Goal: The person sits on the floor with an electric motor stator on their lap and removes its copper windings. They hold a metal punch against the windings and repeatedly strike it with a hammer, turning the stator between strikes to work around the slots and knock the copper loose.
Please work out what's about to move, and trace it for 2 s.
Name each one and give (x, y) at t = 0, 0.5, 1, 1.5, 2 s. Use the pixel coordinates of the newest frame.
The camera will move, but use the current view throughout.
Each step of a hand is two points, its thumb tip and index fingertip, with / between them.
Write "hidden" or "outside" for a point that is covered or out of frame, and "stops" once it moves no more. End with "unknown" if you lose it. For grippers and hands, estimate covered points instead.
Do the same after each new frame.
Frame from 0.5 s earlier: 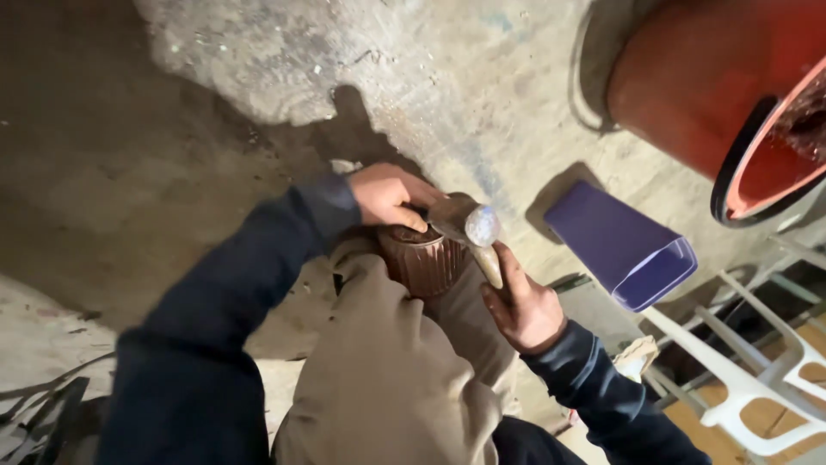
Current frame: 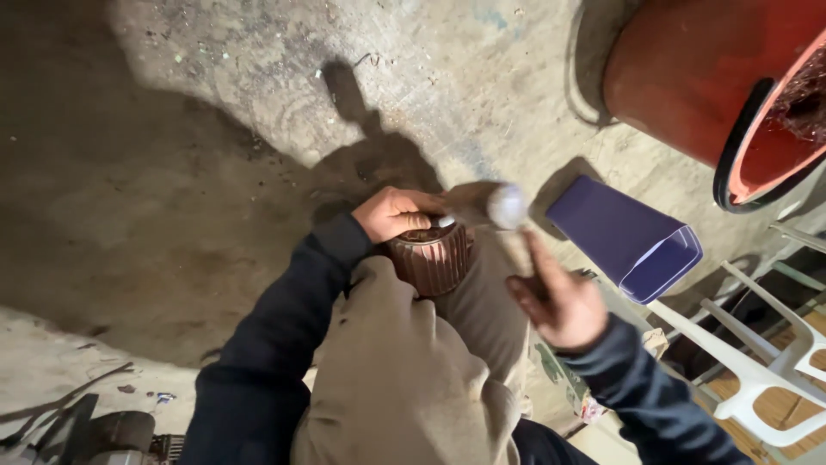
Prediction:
hammer with wooden handle: (497, 217) (526, 229) (608, 219) (751, 287) (733, 322)
metal punch: (441, 221) (428, 211) (431, 214) (437, 210) (434, 203)
ribbed motor stator: (430, 257) (428, 241) (431, 246) (432, 244) (433, 237)
right hand: (517, 287)/(534, 230) (536, 285)/(559, 243) (561, 289)/(593, 245) (593, 310)/(603, 281) (607, 320)/(631, 294)

